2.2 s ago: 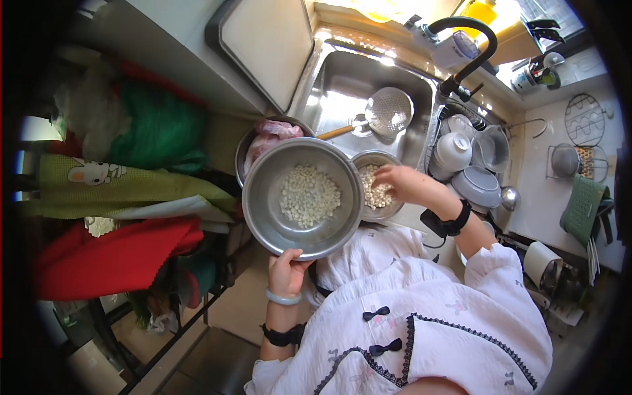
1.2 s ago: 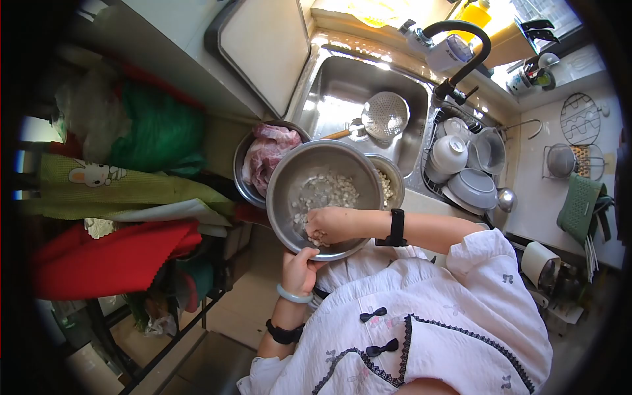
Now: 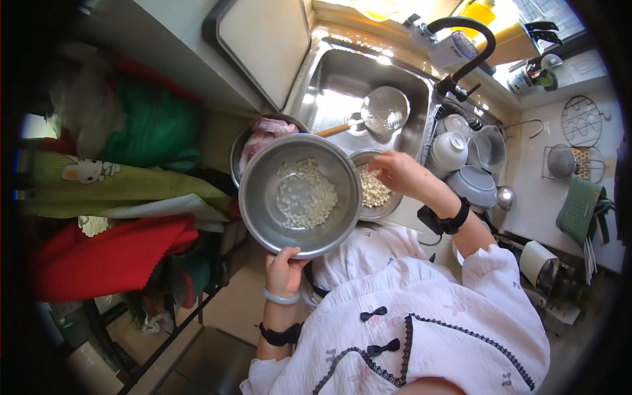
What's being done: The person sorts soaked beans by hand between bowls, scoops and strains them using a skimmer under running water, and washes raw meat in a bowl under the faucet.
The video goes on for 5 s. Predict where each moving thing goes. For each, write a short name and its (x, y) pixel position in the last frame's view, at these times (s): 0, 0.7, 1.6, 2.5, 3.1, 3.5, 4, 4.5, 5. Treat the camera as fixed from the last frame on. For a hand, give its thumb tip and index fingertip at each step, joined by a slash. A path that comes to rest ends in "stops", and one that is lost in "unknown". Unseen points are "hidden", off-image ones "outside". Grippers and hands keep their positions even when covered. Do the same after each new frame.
large stainless steel bowl: (300, 197) (307, 195) (305, 195) (321, 196) (322, 196) (318, 195) (308, 196) (304, 196) (316, 196)
left hand: (296, 249)/(291, 229) (303, 249)/(298, 229) (301, 248)/(298, 230) (314, 248)/(305, 227) (315, 249)/(305, 226) (311, 250)/(302, 227) (303, 250)/(296, 227) (300, 250)/(295, 230) (310, 251)/(300, 229)
right hand: (380, 177)/(371, 170) (330, 194)/(324, 191) (321, 175)/(304, 165) (326, 244)/(311, 235) (342, 210)/(335, 210) (341, 209)/(336, 207) (388, 186)/(382, 180) (350, 175)/(340, 163) (333, 220)/(311, 199)

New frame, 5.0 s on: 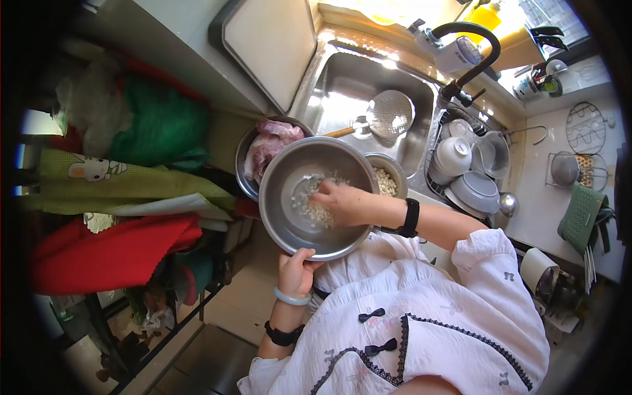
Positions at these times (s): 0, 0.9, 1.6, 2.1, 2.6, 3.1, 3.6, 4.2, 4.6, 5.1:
large stainless steel bowl: (319, 198) (319, 198) (306, 196) (313, 197) (321, 197) (324, 197) (319, 196) (300, 198) (291, 199) (302, 197)
left hand: (311, 252)/(303, 231) (312, 252)/(305, 229) (299, 251)/(296, 230) (305, 252)/(302, 231) (311, 250)/(305, 229) (315, 251)/(307, 228) (311, 249)/(306, 228) (294, 253)/(289, 231) (285, 257)/(284, 236) (293, 254)/(297, 237)
right hand: (335, 223)/(314, 201) (341, 207)/(335, 202) (383, 190)/(375, 183) (328, 178)/(316, 169) (337, 233)/(322, 224) (344, 211)/(335, 209) (348, 193)/(341, 190) (385, 174)/(381, 173) (389, 177)/(382, 174) (396, 169)/(387, 166)

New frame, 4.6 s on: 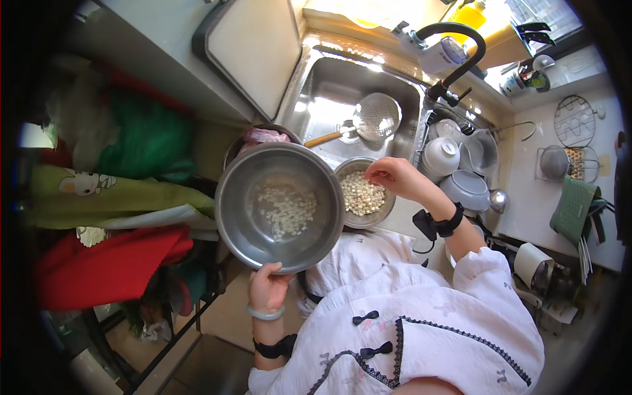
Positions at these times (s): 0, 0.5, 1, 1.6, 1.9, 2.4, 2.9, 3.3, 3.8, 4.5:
large stainless steel bowl: (279, 207) (291, 204) (310, 203) (327, 203) (322, 202) (315, 190) (304, 171) (306, 174) (322, 178) (331, 179)
left hand: (277, 265)/(274, 244) (284, 262)/(287, 244) (300, 258)/(297, 240) (311, 255)/(311, 237) (309, 253)/(310, 236) (304, 243)/(303, 225) (294, 223)/(291, 204) (297, 225)/(293, 206) (310, 230)/(304, 210) (317, 230)/(309, 209)
right hand: (377, 181)/(370, 178) (383, 174)/(373, 171) (336, 191)/(313, 182) (346, 207)/(327, 209) (352, 233)/(338, 235) (353, 231)/(349, 228) (379, 205)/(373, 204) (362, 176)/(356, 168) (347, 174)/(334, 161) (345, 217)/(337, 211)

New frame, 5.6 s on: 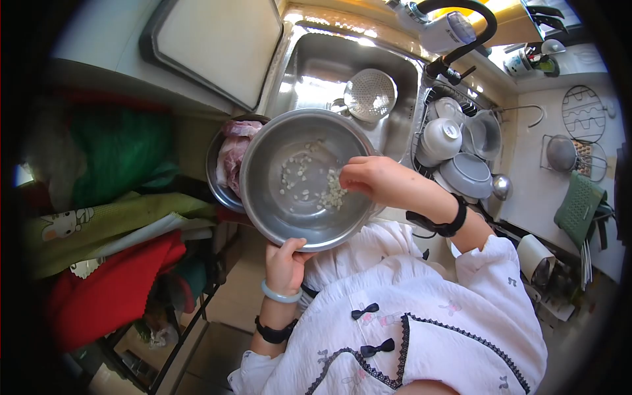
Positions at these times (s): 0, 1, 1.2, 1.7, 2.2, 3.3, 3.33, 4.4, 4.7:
large stainless steel bowl: (309, 180) (297, 182) (303, 183) (309, 183) (313, 186) (295, 186) (293, 186) (316, 188) (317, 187)
left hand: (301, 241)/(293, 217) (292, 244)/(285, 220) (295, 245)/(288, 221) (301, 243)/(293, 220) (305, 244)/(298, 221) (290, 247)/(285, 223) (290, 247)/(284, 223) (306, 246)/(301, 225) (307, 245)/(300, 223)
right hand: (353, 188)/(349, 184) (336, 184)/(320, 179) (336, 179)/(322, 172) (335, 201)/(321, 192) (346, 216)/(338, 215) (383, 200)/(371, 188) (383, 199)/(371, 187) (328, 184)/(314, 175) (331, 193)/(325, 191)

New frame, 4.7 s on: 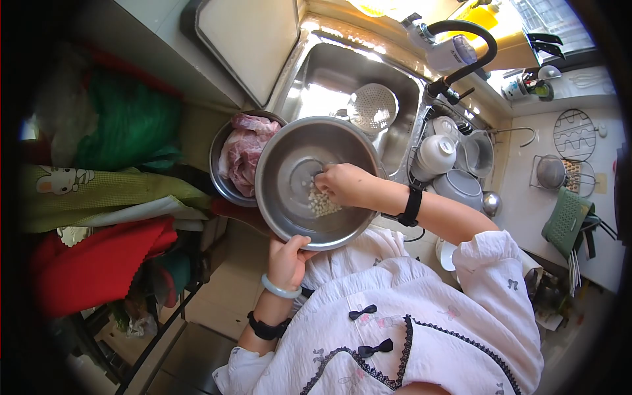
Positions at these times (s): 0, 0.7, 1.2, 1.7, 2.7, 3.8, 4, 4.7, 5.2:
large stainless steel bowl: (320, 184) (304, 183) (298, 185) (308, 187) (311, 187) (292, 184) (297, 185) (311, 186) (315, 187)
left hand: (305, 238)/(300, 217) (294, 241)/(288, 218) (289, 242)/(284, 220) (296, 243)/(291, 223) (300, 244)/(290, 222) (285, 243)/(280, 221) (289, 243)/(283, 222) (299, 241)/(292, 220) (302, 243)/(294, 220)
right hand: (331, 192)/(326, 189) (367, 189)/(360, 180) (347, 200)/(336, 186) (328, 216)/(313, 208) (335, 192)/(332, 192) (365, 187)/(362, 184) (330, 180)/(320, 173) (326, 224)/(317, 220) (340, 225)/(335, 222)

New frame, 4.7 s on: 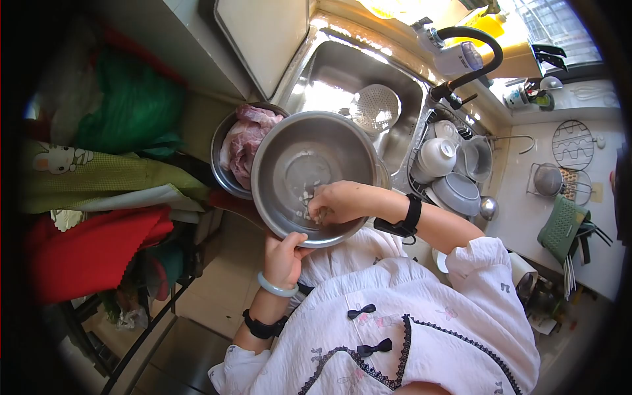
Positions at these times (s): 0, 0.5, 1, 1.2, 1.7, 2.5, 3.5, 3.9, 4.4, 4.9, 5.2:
large stainless steel bowl: (315, 180) (319, 181) (315, 179) (312, 179) (299, 178) (302, 177) (324, 180) (323, 182) (305, 177) (299, 177) (309, 180)
left hand: (301, 235)/(294, 214) (304, 237)/(296, 214) (301, 236)/(294, 213) (299, 236)/(291, 213) (289, 236)/(285, 215) (292, 236)/(284, 213) (309, 235)/(300, 212) (307, 236)/(298, 212) (293, 235)/(288, 213) (290, 235)/(280, 210) (298, 236)/(288, 213)
right hand: (328, 220)/(319, 215) (342, 221)/(337, 218) (347, 187)/(343, 184) (349, 184)/(345, 179) (385, 195)/(378, 191) (383, 199)/(376, 198) (319, 169)/(316, 167) (329, 175)/(325, 170) (383, 173)/(378, 166) (341, 169)/(333, 158) (322, 160)/(317, 156)

